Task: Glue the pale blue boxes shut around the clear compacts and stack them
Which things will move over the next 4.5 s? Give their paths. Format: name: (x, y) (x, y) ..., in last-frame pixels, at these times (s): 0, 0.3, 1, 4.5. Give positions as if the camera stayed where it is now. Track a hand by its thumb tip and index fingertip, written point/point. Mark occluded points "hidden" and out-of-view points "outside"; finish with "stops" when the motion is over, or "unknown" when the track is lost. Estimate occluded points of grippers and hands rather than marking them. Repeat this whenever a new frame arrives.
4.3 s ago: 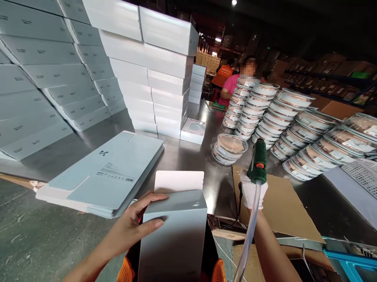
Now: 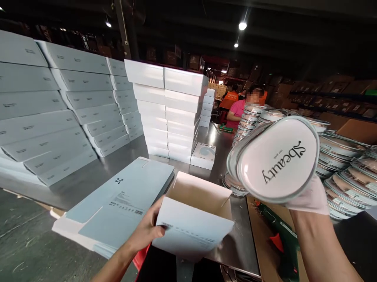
pale blue box: (194, 219) (206, 231) (200, 222) (204, 226)
left hand: (162, 228)/(178, 200) (174, 238)/(193, 199) (177, 211)/(183, 206) (185, 239)/(197, 211)

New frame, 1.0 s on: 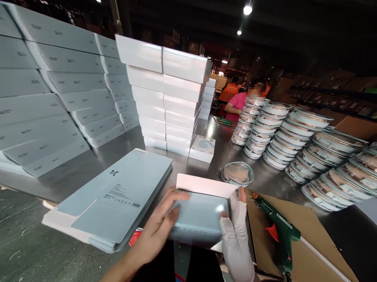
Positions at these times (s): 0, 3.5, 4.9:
green hot glue gun: (279, 229) (277, 223) (274, 223)
pale blue box: (200, 215) (206, 220) (221, 184)
left hand: (177, 205)/(183, 199) (185, 232)/(197, 205) (168, 187)/(159, 165)
right hand: (227, 216)/(241, 192) (277, 219)/(285, 229) (236, 211)/(232, 188)

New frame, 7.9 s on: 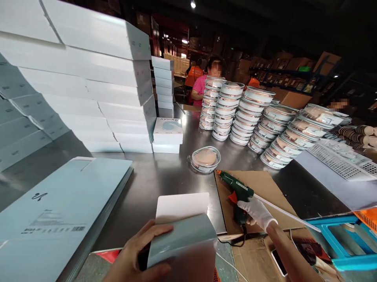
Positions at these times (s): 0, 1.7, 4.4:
green hot glue gun: (238, 192) hidden (238, 204)
pale blue box: (181, 239) (164, 248) (167, 211)
left hand: (165, 259)/(170, 232) (147, 264)/(149, 234) (149, 233)/(155, 186)

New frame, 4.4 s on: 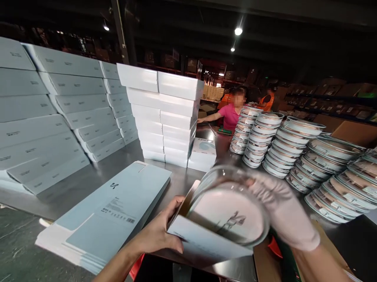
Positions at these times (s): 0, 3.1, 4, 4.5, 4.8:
green hot glue gun: (282, 255) hidden (279, 241) (285, 247) (285, 247)
pale blue box: (203, 235) (208, 218) (202, 224) stops
left hand: (188, 253)/(191, 204) (200, 235)/(203, 211) (187, 239)/(198, 212) (189, 236)/(180, 207) (190, 236)/(196, 224)

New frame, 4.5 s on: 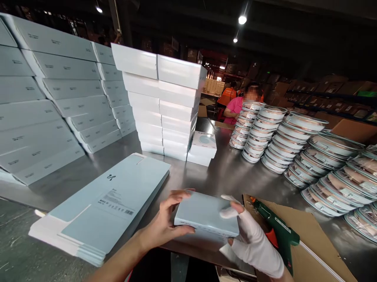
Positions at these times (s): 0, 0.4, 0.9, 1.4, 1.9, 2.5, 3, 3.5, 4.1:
pale blue box: (206, 215) (206, 216) (231, 184) (204, 132) stops
pale blue box: (106, 202) (106, 202) (106, 202) (119, 200) (109, 198) (174, 249) (209, 268) (162, 271) (180, 271)
left hand: (190, 228)/(182, 199) (192, 227)/(198, 216) (171, 199)/(167, 178) (112, 179)/(103, 175) (103, 165)/(90, 161) (162, 249)/(166, 210) outside/(208, 242) (141, 207)/(155, 184) (169, 235)/(169, 250)
right hand: (227, 234)/(229, 204) (219, 235)/(223, 207) (234, 192)/(239, 179) (209, 134)/(212, 130) (219, 150)/(218, 148) (222, 269)/(206, 267) (225, 222)/(230, 197) (202, 243)/(204, 245) (211, 226)/(210, 214)

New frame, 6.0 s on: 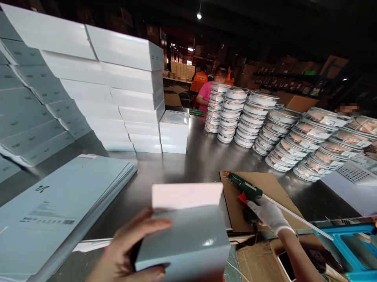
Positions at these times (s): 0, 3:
pale blue box: (186, 235) (180, 250)
left hand: (160, 252)/(161, 223) (159, 269)/(164, 236)

